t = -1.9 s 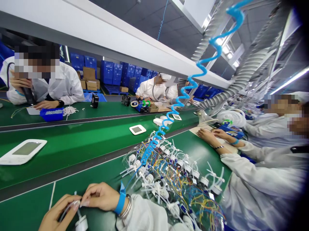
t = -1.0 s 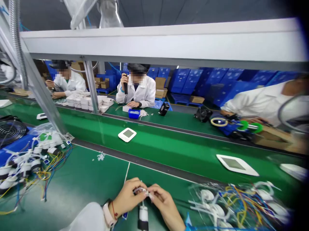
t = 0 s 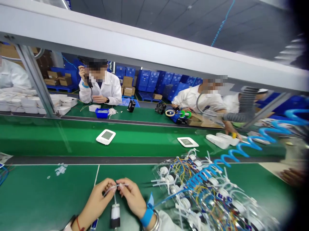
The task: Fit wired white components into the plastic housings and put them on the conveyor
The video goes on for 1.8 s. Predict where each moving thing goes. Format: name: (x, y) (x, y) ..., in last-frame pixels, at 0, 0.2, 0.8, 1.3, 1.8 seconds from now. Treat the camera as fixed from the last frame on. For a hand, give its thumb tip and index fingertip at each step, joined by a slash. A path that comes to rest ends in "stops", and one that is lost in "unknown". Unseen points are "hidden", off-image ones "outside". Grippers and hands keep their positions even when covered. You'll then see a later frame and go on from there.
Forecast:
right hand: (120, 185)/(115, 184) (120, 185)/(115, 183) (123, 180)/(120, 180) stops

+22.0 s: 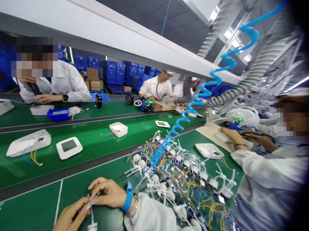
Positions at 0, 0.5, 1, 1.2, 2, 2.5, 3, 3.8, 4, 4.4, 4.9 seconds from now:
white and black pump with tubes and wires: (92, 225) outside outside outside outside outside (86, 227) (88, 226) (86, 222) (86, 216) (79, 228)
white plastic housing: hidden outside outside outside outside outside outside outside outside outside (44, 188)
left hand: (90, 206)/(95, 203) (90, 202)/(92, 212) (89, 201)/(92, 209) (89, 201)/(92, 210) (93, 217)/(92, 218) (94, 215)/(94, 218) (83, 198)/(89, 195) (86, 205)/(89, 196) (79, 201)/(83, 193) (78, 201)/(84, 191) (71, 213)/(75, 206)
right hand: (92, 205)/(88, 200) (90, 207)/(88, 203) (89, 203)/(89, 206) (91, 199)/(89, 202) (78, 210)/(86, 219) (80, 208)/(89, 218) (86, 187)/(86, 187) (66, 161)/(66, 160) (32, 165)/(29, 161) (55, 155)/(57, 154) (83, 161)/(88, 157)

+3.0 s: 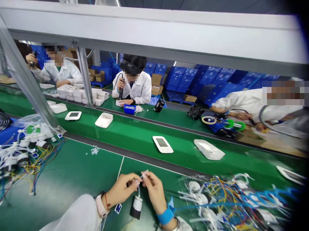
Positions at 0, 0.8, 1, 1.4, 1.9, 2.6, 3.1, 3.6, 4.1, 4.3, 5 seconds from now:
white and black pump with tubes and wires: (137, 206) (135, 207) (135, 202) (135, 197) (131, 201) (94, 181) (126, 173) (136, 198) (143, 187) (135, 185) (126, 179)
white plastic housing: (104, 120) (104, 120) (104, 120) (106, 134) (128, 156) (113, 200) (126, 184) stops
left hand: (139, 181)/(142, 183) (137, 188)/(140, 183) (133, 181)/(137, 178) (133, 180)/(137, 176) (128, 185)/(131, 182) (105, 170)/(100, 170) (115, 146)/(115, 151) (114, 197)/(117, 192) (138, 202)/(139, 200) (123, 194)/(125, 193) (117, 178)/(122, 175)
right hand: (143, 175)/(141, 175) (132, 145)/(131, 144) (113, 136)/(112, 132) (123, 136)/(124, 136) (143, 152)/(145, 151) (129, 193)/(127, 187) (130, 179)/(121, 170) (147, 206)/(144, 192) (146, 178)/(146, 177) (141, 180)/(141, 179) (131, 185)/(130, 179)

